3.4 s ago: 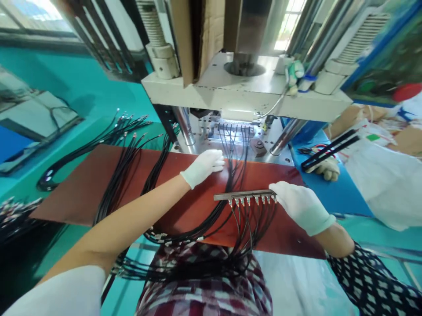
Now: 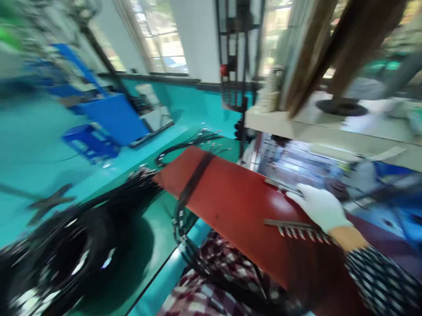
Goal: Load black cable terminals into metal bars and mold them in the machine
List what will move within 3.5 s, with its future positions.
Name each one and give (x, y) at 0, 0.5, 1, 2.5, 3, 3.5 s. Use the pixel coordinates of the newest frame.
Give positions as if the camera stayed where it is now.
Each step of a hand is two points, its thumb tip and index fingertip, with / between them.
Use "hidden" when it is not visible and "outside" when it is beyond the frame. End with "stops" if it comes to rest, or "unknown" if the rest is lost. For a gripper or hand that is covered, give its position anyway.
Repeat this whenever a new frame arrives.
slotted metal bar: (293, 226) (293, 226) (293, 226) (293, 226) (293, 226) (317, 227)
slotted metal bar: (288, 188) (289, 190) (291, 192) (301, 200) stops
bundle of black cables: (231, 285) (231, 285) (231, 285) (231, 285) (231, 285) (218, 281)

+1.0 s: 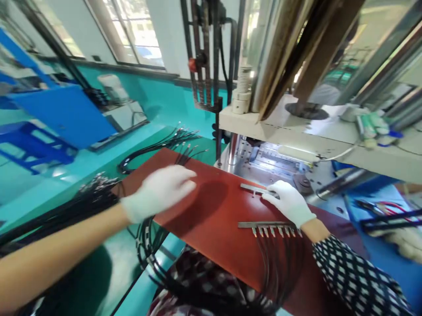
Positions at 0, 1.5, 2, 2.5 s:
slotted metal bar: (266, 225) (266, 225) (266, 225) (285, 224)
slotted metal bar: (262, 191) (271, 199) stops
bundle of black cables: (198, 297) (198, 297) (198, 297) (189, 300)
left hand: (191, 181)/(193, 174) (250, 190)/(251, 188) (260, 201)/(260, 198) (277, 226)/(270, 225)
right hand: (263, 194)/(267, 193) outside outside (366, 272)/(362, 256)

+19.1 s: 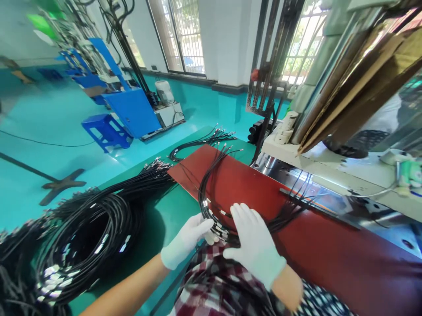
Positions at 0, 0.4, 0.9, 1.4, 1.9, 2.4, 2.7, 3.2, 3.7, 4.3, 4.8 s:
slotted metal bar: (309, 203) (309, 203) (309, 203) (309, 203) (309, 203) (312, 206) (287, 200) (297, 202) (323, 221) (324, 227) (327, 225)
bundle of black cables: (216, 228) (217, 217) (280, 257) outside outside outside outside outside outside outside outside
left hand: (215, 220)/(219, 223) (209, 168)/(218, 176) (289, 273)/(272, 277) outside/(359, 288) (369, 212)/(372, 239) (285, 197)/(285, 198) (270, 198)/(267, 193) (288, 197)/(284, 218) (325, 220)/(316, 238) (329, 224)/(320, 246) (328, 228)/(315, 241)
right hand: (232, 244)/(238, 212) (223, 233)/(232, 229) unknown

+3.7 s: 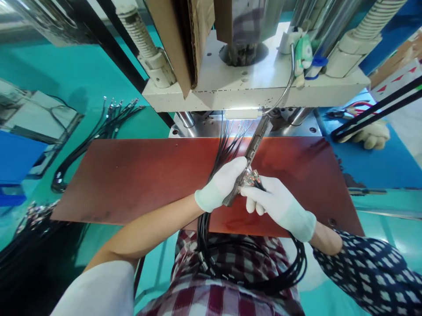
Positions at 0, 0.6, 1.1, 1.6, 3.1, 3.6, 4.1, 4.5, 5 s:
bundle of black cables: (241, 283) (239, 281) (238, 283) (236, 278) (236, 274) (233, 275) (233, 273) (231, 272) (232, 277)
left hand: (247, 157)/(247, 178) (251, 159)/(251, 185) (250, 165)/(246, 183) (245, 166)/(241, 184) (246, 168)/(242, 186) (247, 167)/(242, 185) (243, 165)/(242, 182) (246, 169)/(236, 181) (245, 166)/(243, 182)
right hand: (241, 187)/(247, 202) (244, 192)/(246, 203) (243, 193)/(244, 198) (247, 197)/(251, 191) (258, 190)/(262, 188) (254, 184)/(252, 182) (249, 180)/(250, 188) (244, 181)/(251, 189) (257, 186)/(259, 187)

